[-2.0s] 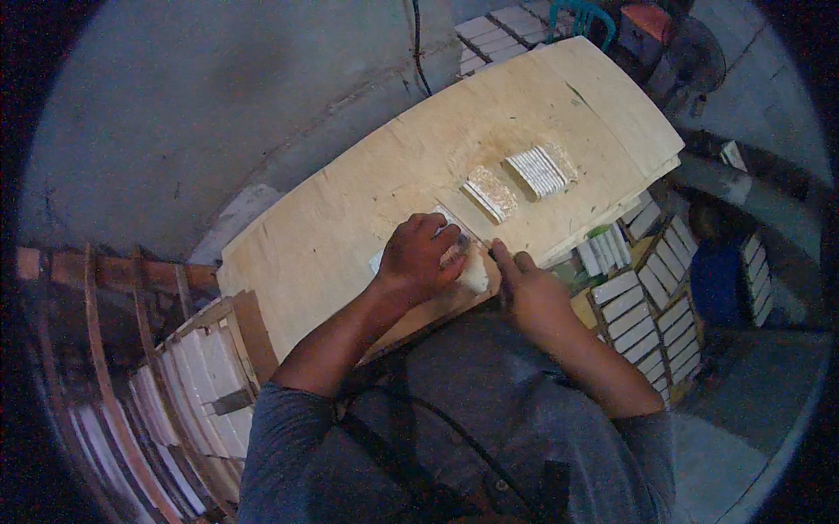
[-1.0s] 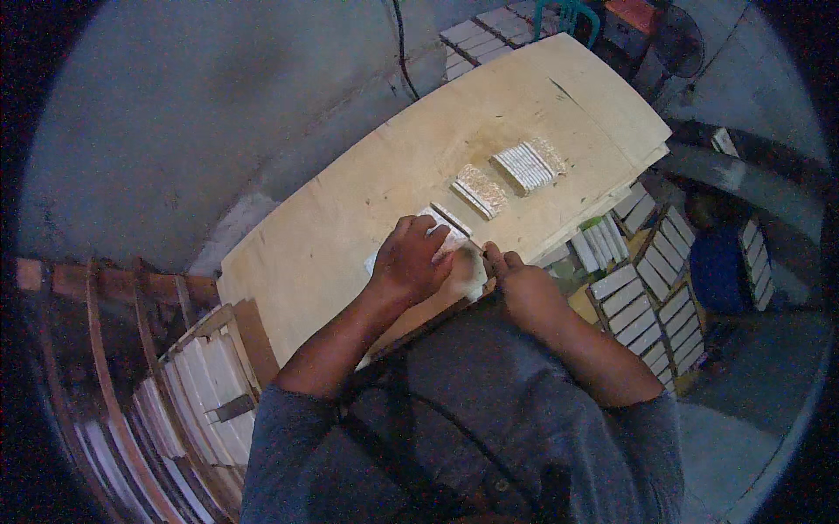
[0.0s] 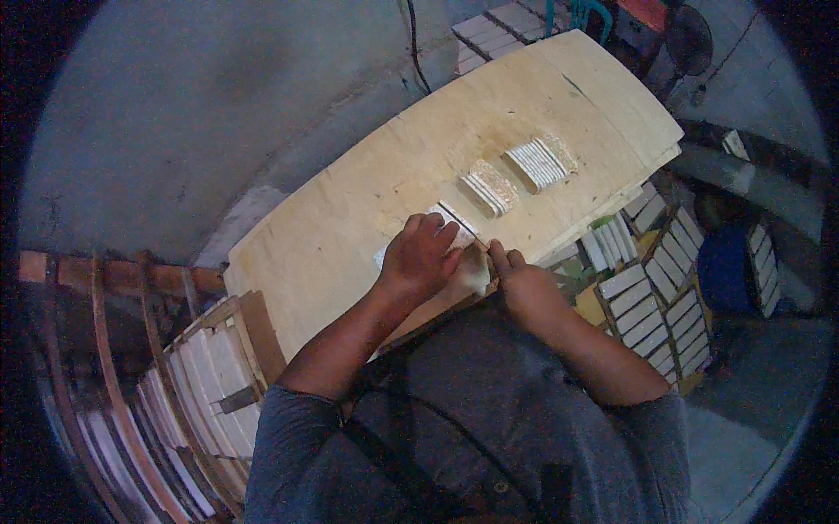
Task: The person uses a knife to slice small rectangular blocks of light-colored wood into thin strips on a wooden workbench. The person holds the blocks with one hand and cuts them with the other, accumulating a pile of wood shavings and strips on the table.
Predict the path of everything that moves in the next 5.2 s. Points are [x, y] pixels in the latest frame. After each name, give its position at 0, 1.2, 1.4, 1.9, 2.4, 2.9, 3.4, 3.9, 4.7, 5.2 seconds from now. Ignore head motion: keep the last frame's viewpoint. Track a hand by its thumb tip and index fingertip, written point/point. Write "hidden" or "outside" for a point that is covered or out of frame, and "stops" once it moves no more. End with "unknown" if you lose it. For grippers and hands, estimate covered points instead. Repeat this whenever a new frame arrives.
left hand: [455, 254]/[450, 231] [450, 258]/[443, 231] [443, 260]/[428, 223] [453, 259]/[449, 232] [455, 258]/[449, 235] [451, 257]/[445, 236] [451, 261]/[449, 237] [447, 258]/[440, 226] [451, 260]/[447, 236] [448, 261]/[444, 235]

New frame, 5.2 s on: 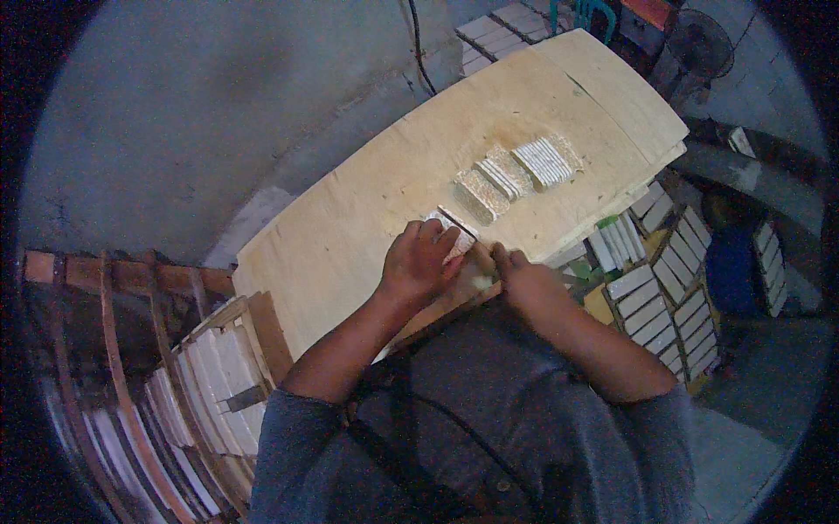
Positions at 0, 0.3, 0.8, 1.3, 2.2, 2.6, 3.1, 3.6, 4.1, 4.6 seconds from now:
left hand: [456, 261]/[453, 235] [456, 264]/[454, 236] [459, 262]/[457, 239] [454, 262]/[448, 236] [454, 265]/[450, 240] [452, 270]/[451, 244] [450, 268]/[446, 244] stops
right hand: [508, 280]/[496, 244] [515, 286]/[504, 237] [510, 293]/[492, 240] [501, 280]/[490, 234] [501, 287]/[491, 244] [505, 300]/[492, 251] [501, 287]/[484, 239] [508, 303]/[487, 253] [499, 289]/[487, 243] [499, 299]/[484, 255]

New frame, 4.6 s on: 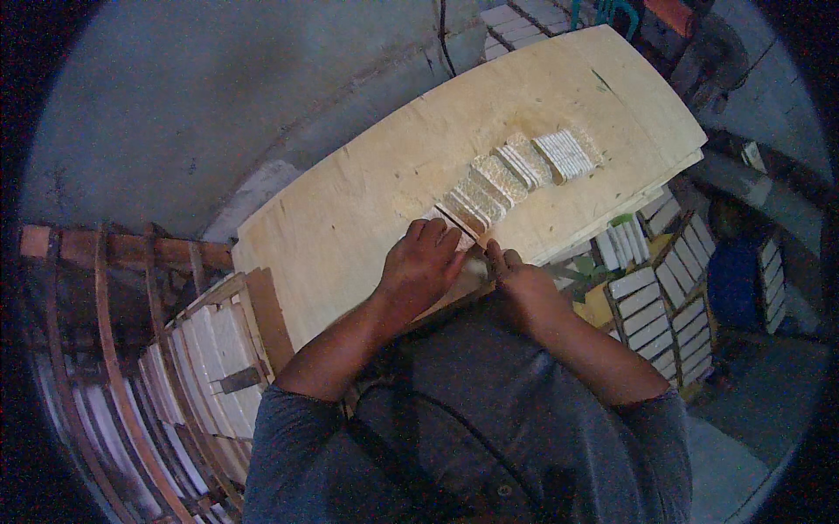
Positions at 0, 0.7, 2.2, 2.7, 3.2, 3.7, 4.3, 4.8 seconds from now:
white rectangular block: [439, 231] [435, 236] [428, 244] [433, 241] [441, 232] stops
left hand: [457, 261]/[456, 236] [455, 262]/[455, 238] [450, 267]/[445, 247] [441, 269]/[421, 231] [458, 260]/[453, 233] [457, 261]/[453, 231] [453, 263]/[453, 239] [452, 265]/[449, 237]

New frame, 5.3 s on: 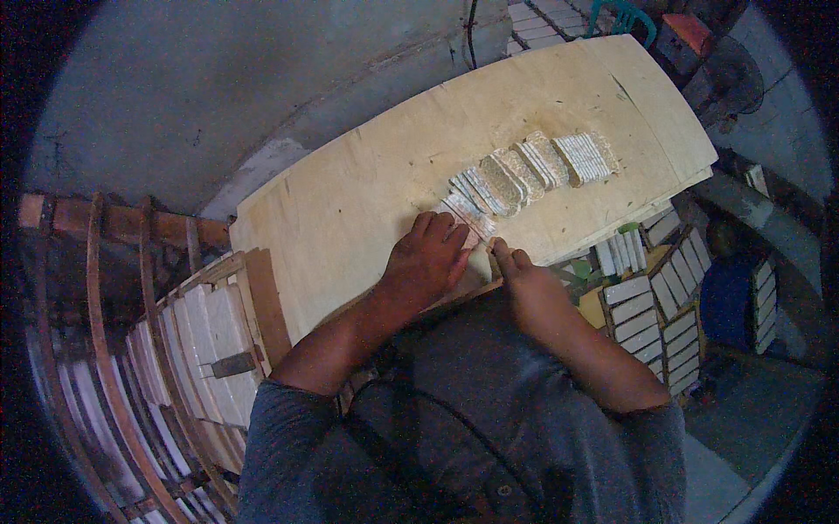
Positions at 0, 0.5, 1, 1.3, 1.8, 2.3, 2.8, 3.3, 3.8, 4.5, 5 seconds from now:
knife with black and yellow handle: [478, 236] [478, 242] [474, 238] [473, 245] [470, 239] [470, 247] [476, 243] [486, 241] [479, 248] [479, 242] [479, 255]
left hand: [462, 258]/[461, 233] [460, 257]/[457, 236] [458, 259]/[454, 239] [457, 261]/[454, 241] [454, 258]/[446, 243] [455, 262]/[453, 244] [449, 249]/[441, 254] [451, 236]/[449, 242] [455, 239]/[460, 251] stops

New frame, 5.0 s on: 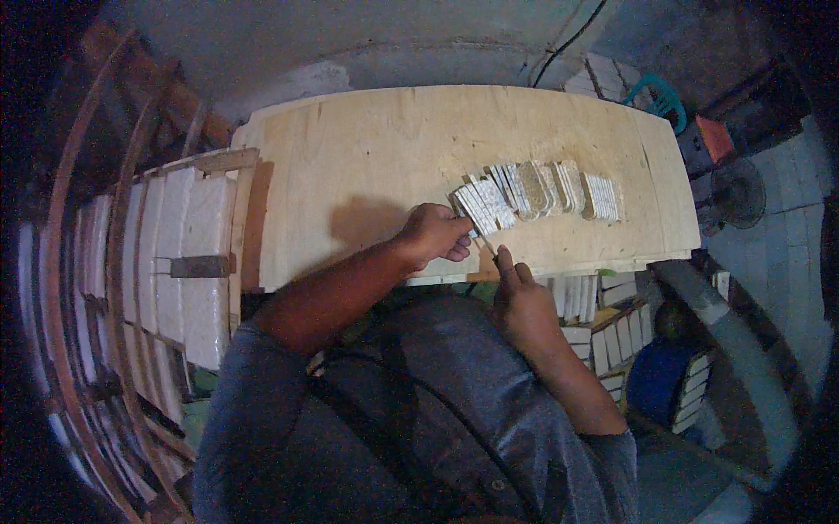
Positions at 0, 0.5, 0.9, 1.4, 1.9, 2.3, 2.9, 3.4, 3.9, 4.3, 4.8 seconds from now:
knife with black and yellow handle: [486, 245] [483, 240] [596, 210] [613, 167] [462, 123] [571, 128] [582, 164] [571, 157] [603, 152] [579, 244] [592, 251]
neat stack of white slices: [602, 198] [602, 198] [602, 198] [591, 191] [463, 140] [543, 147] [554, 204] [536, 207] [568, 212] [565, 218] [570, 222]
loose row of white slices: [520, 193] [520, 193] [516, 191] [515, 186] [383, 161] stops
left hand: [470, 221]/[467, 234] [467, 227]/[464, 238] [479, 255]/[445, 204] [517, 226]/[474, 173] [372, 199]/[327, 168] [508, 187]/[503, 177] [541, 184]/[538, 178] [532, 184]/[532, 185] [555, 232]/[560, 198] [550, 233]/[550, 205] [560, 236]/[556, 201]
right hand: [503, 297]/[504, 247] [494, 284]/[494, 243] [581, 235]/[590, 227] [591, 195]/[595, 191] [458, 158]/[469, 145] [533, 167]/[537, 156] [559, 201]/[562, 193] [555, 200]/[561, 195] [596, 193]/[604, 180] [579, 284]/[579, 259] [592, 287]/[598, 260]

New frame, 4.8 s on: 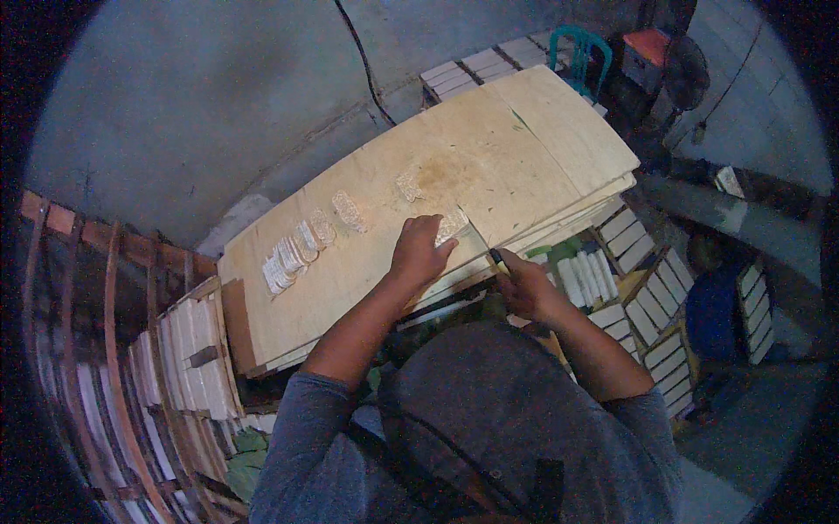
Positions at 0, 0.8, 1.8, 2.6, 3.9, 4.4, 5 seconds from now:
knife with black and yellow handle: [484, 242] [515, 227] [523, 221] [483, 220] [474, 217] [476, 218] [470, 220]
neat stack of white slices: [444, 228] [457, 223] stops
left hand: [455, 243]/[439, 214] [459, 242]/[445, 219] [479, 231]/[459, 206] [471, 231]/[472, 217] [472, 232]/[470, 222] stops
right hand: [501, 275]/[497, 247] [552, 243]/[550, 241] [533, 259]/[530, 233] [502, 256]/[500, 229] [497, 257]/[495, 232] [498, 256]/[497, 230] [497, 263]/[493, 231]

